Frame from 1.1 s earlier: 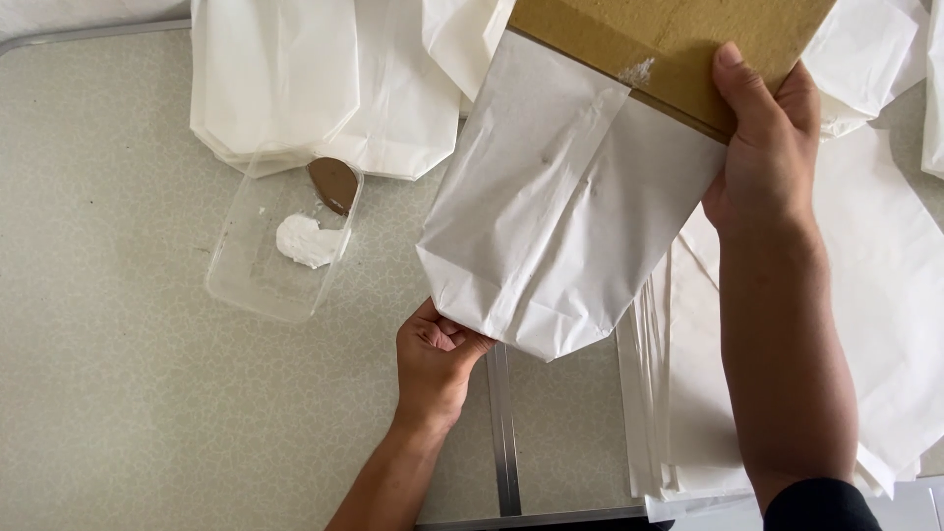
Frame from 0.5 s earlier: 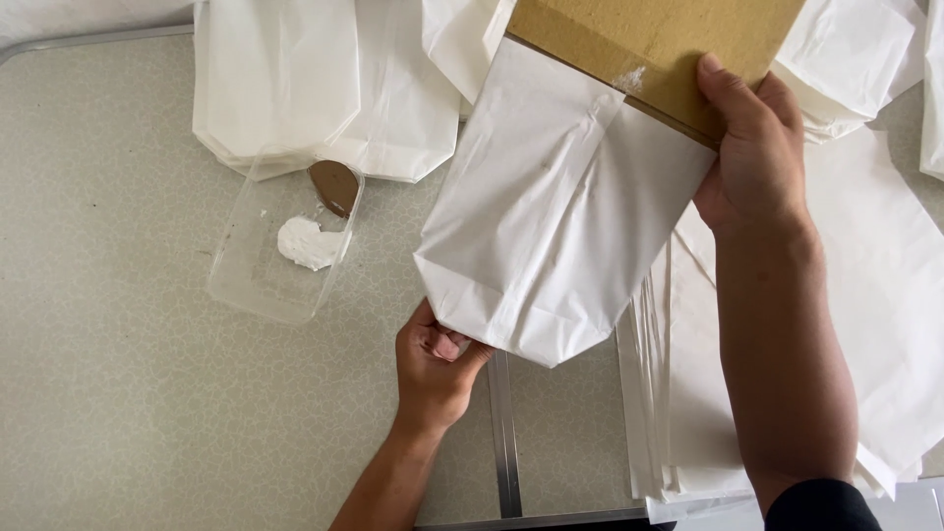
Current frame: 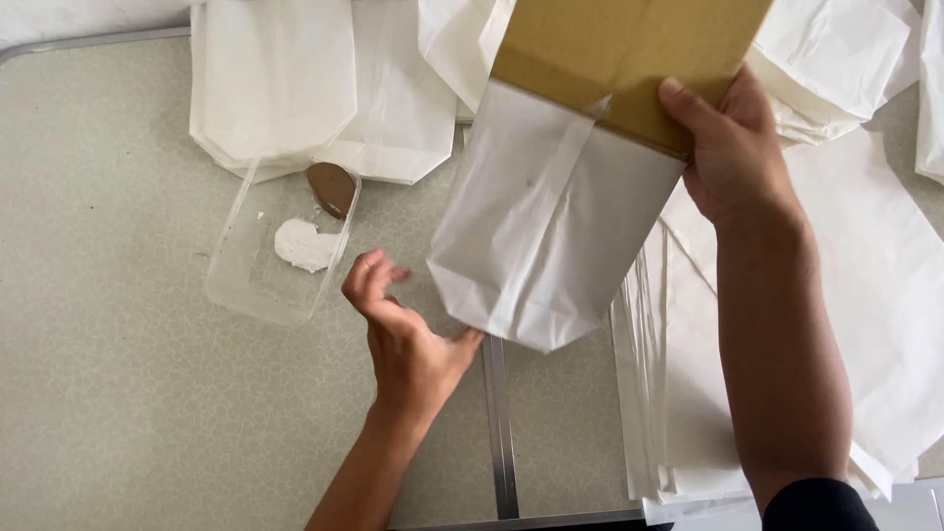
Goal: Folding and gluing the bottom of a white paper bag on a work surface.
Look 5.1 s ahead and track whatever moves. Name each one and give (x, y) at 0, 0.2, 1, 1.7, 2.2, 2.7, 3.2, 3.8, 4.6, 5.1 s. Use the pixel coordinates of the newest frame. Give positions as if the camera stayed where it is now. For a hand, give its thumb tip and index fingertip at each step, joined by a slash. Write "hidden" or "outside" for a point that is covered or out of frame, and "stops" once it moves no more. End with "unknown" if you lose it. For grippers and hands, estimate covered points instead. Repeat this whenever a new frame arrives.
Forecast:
white paper bag: (549, 221) (536, 274) (531, 304) (527, 306) (528, 298) (521, 195) (556, 197) (569, 198) (587, 228) (582, 195)
brown cardboard template: (625, 56) (561, 82) (528, 141) (528, 145) (538, 121) (637, 62) (656, 61) (677, 64) (681, 58) (694, 42)
left hand: (499, 307)/(388, 265) (496, 354)/(505, 339) (548, 366)/(541, 370) (529, 380)/(541, 335) (527, 407)/(529, 382) (450, 276)/(410, 283) (518, 291)/(481, 246) (522, 315)/(503, 274) (483, 295)/(489, 310) (479, 287)/(474, 295)
right hand: (669, 85)/(677, 47) (605, 130)/(604, 97) (585, 147)/(627, 108) (590, 142)/(609, 119) (615, 107)/(608, 111) (753, 32)/(747, 55) (793, 17)/(784, 27) (814, 12)/(808, 26) (818, 17)/(819, 44) (838, 7)/(844, 45)

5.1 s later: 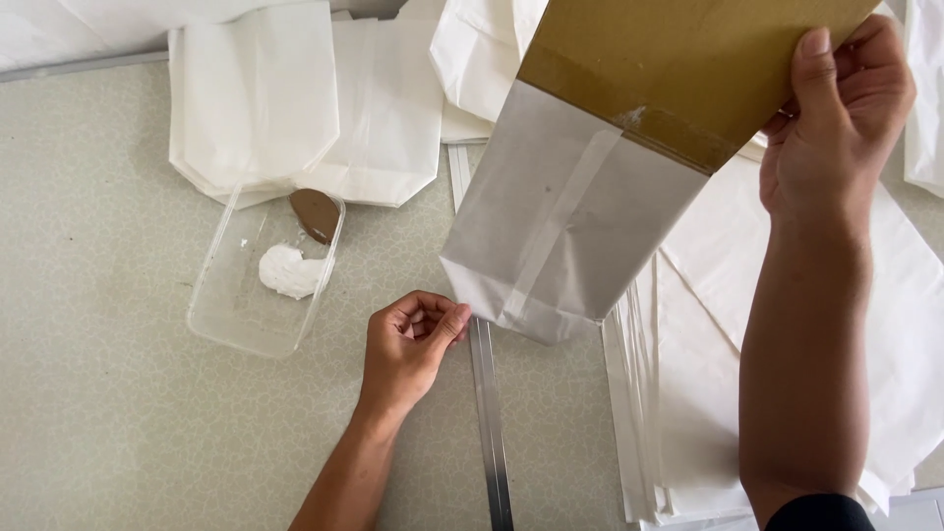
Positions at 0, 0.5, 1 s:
white paper bag: (566, 215) (546, 223) (549, 242)
brown cardboard template: (673, 62) (645, 65) (644, 73)
left hand: (466, 312)/(461, 319) (460, 308)/(447, 313) (486, 340)/(440, 297)
right hand: (815, 28)/(822, 64) (800, 32)/(804, 70) (764, 42)/(763, 64)

